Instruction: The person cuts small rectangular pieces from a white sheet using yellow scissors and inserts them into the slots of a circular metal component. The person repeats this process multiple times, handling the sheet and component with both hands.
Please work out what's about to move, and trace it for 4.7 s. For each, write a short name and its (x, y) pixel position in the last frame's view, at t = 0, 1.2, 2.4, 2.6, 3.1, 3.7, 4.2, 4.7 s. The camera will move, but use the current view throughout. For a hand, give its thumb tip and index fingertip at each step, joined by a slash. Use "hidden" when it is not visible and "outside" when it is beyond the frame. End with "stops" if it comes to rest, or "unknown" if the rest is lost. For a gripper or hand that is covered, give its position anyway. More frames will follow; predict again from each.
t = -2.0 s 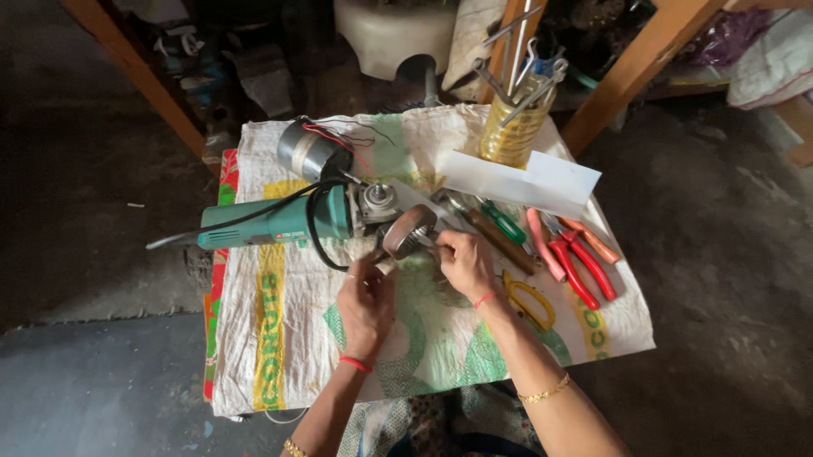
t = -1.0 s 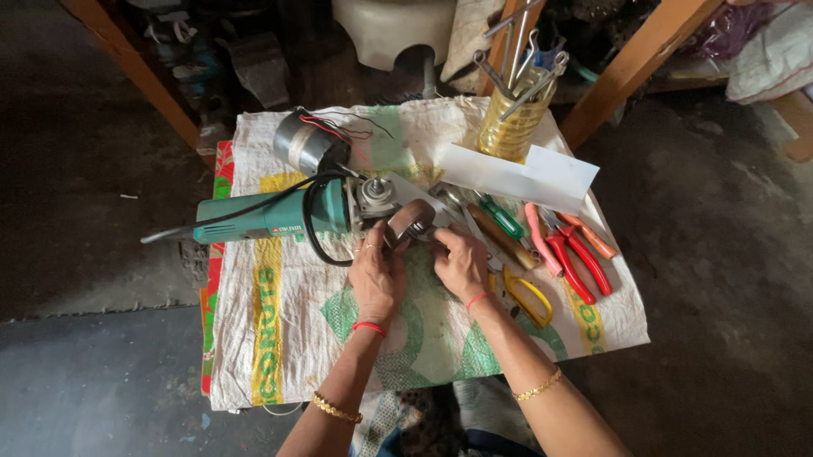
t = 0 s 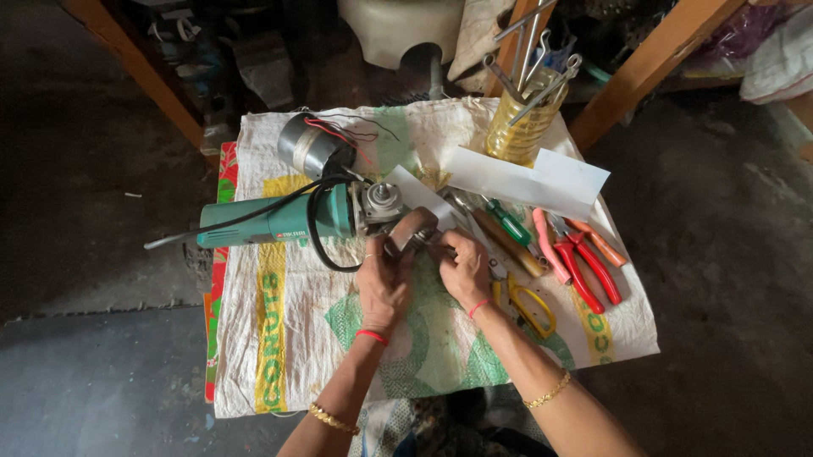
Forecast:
left hand: (405, 257)/(388, 241) (410, 250)/(393, 226) (434, 273)/(429, 242) (433, 275)/(428, 244) (420, 265)/(414, 249) (416, 269)/(414, 252) (404, 256)/(392, 231) (389, 248)/(375, 225)
right hand: (437, 250)/(436, 248) (430, 261)/(436, 248) (449, 254)/(440, 248) (444, 255)/(438, 251) (441, 271)/(430, 254) (426, 272)/(418, 260) (445, 262)/(436, 254) (440, 257)/(436, 254)

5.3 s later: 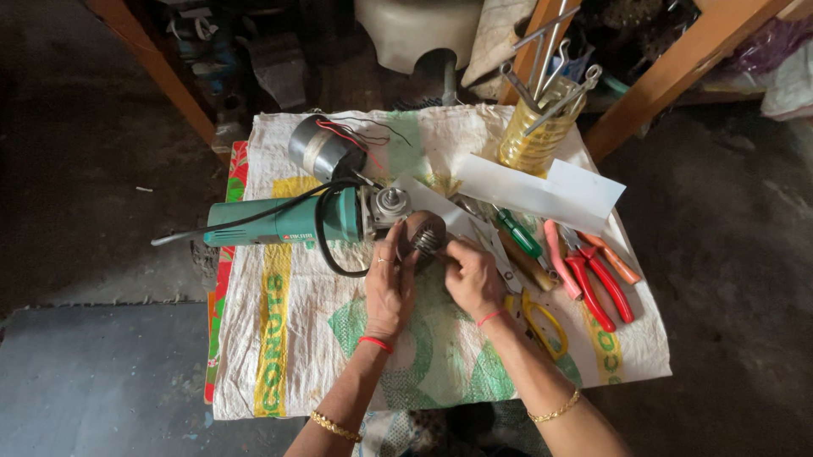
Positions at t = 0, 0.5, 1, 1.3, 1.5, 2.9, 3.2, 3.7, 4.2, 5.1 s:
right hand: (454, 263)/(444, 253) (437, 271)/(441, 254) (456, 257)/(451, 244) (458, 259)/(461, 252) (461, 263)/(462, 250) (453, 268)/(442, 256) (446, 264)/(441, 252) (447, 263)/(442, 255) (433, 266)/(446, 253) (443, 268)/(443, 255)

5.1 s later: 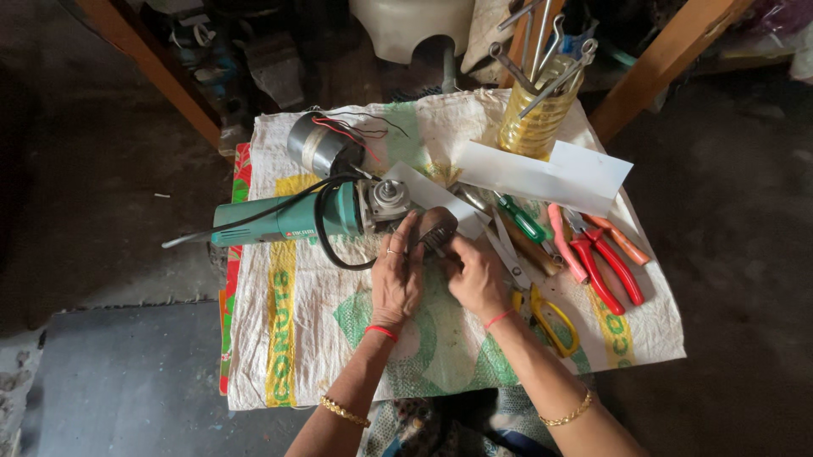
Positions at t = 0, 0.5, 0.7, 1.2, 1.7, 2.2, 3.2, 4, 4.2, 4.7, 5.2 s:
left hand: (420, 245)/(405, 210) (419, 256)/(400, 241) (420, 258)/(399, 239) (420, 255)/(400, 231) (422, 253)/(405, 221) (425, 267)/(403, 222) (407, 291)/(399, 259) (403, 270)/(401, 252) (404, 274)/(400, 253) (416, 267)/(399, 238) (418, 273)/(402, 251)
right hand: (445, 259)/(444, 246) (442, 255)/(444, 247) (441, 254)/(443, 246) (440, 255)/(442, 247) (436, 256)/(440, 247) (443, 249)/(440, 241) (456, 247)/(445, 229) (447, 249)/(439, 236) (443, 246)/(440, 243) (439, 253)/(438, 249) (444, 252)/(445, 251)

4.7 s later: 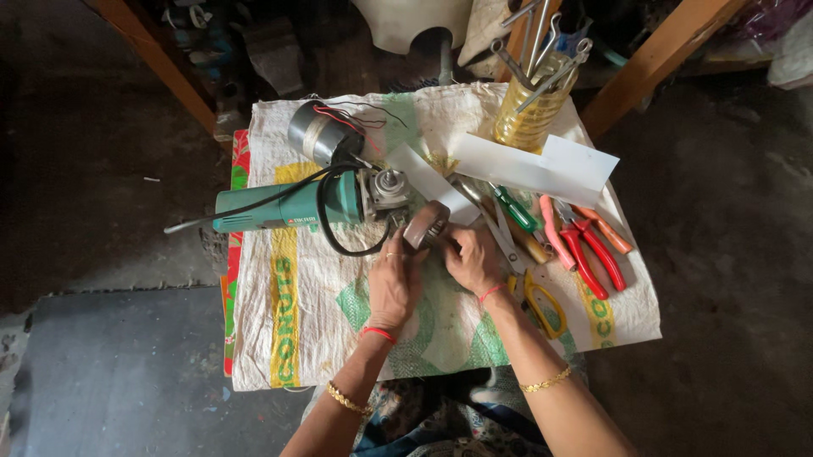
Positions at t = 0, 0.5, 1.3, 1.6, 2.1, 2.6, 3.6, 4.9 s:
circular slotted metal component: (426, 225) (425, 226) (428, 227) (427, 227) (426, 229) (432, 240) (427, 234) (421, 242)
left hand: (420, 252)/(404, 223) (421, 257)/(406, 236) (414, 266)/(403, 212) (416, 259)/(404, 220) (416, 105)/(413, 77) (463, 208)/(459, 209) (452, 211)/(457, 209) (440, 205)/(440, 200)

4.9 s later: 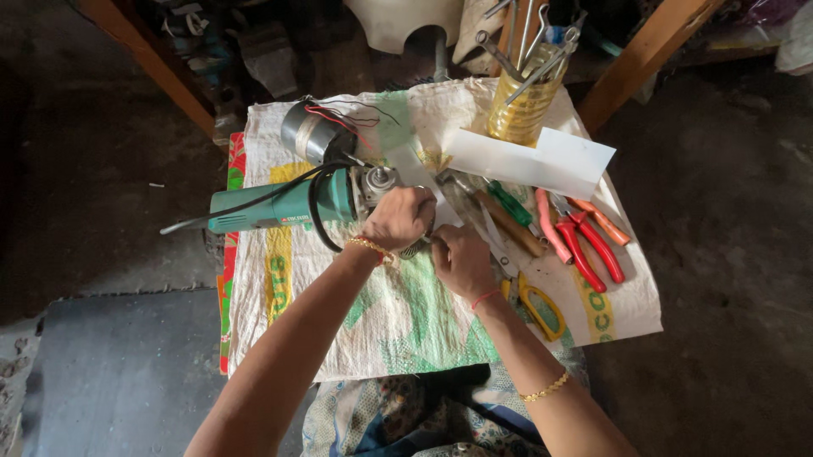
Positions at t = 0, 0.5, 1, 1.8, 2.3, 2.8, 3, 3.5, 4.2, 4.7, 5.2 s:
circular slotted metal component: (412, 244) (412, 246) (414, 243) (419, 230) (418, 220) (421, 221) (422, 224) (423, 224) (412, 228) stops
small white sheet piece: hidden hidden hidden hidden hidden hidden hidden hidden (488, 241) (460, 247) (466, 240)
left hand: (429, 205)/(430, 201) (434, 208)/(433, 209) (439, 201)/(435, 201) (443, 255)/(435, 224) (416, 239)/(391, 201) (415, 247)/(399, 207) (414, 247)/(402, 211) (410, 249)/(400, 210) (504, 232)/(495, 193) (472, 259)/(472, 253) (472, 248)/(479, 249)
right hand: (436, 240)/(436, 241) (430, 239)/(433, 240) (433, 242)/(434, 239) (439, 230)/(440, 227) (435, 245)/(440, 236) (437, 251)/(439, 240) (434, 253)/(436, 240) (442, 254)/(439, 250) (506, 250)/(537, 240) (487, 265)/(483, 264) (502, 324)/(517, 288)

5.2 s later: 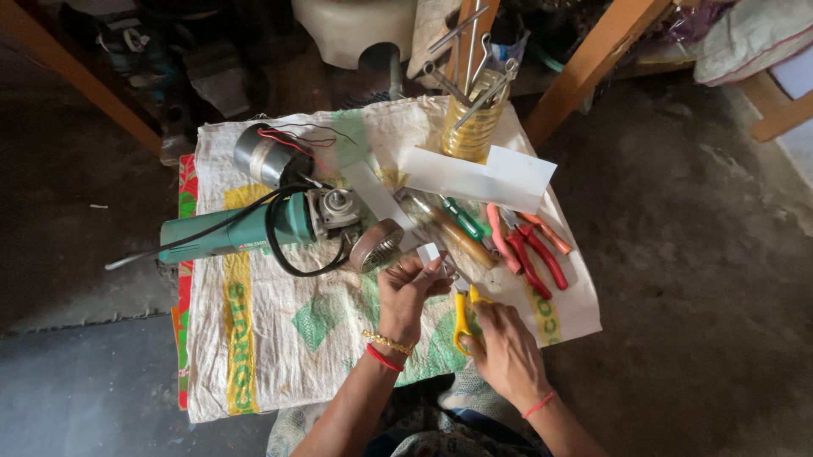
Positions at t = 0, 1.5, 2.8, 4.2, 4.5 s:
yellow-handled scissors: (462, 287) (470, 317) (466, 317) (460, 320) (462, 324)
small white sheet piece: (429, 254) (431, 223) (423, 229) (416, 231) (415, 230)
left hand: (435, 262)/(442, 263) (436, 243)/(438, 234) (430, 249)/(433, 243) (424, 248)/(426, 248) (423, 248)/(425, 248)
right hand: (468, 334)/(480, 298) (451, 380)/(486, 311) (449, 378)/(473, 318) (471, 372)/(472, 324) (468, 379)/(474, 326)

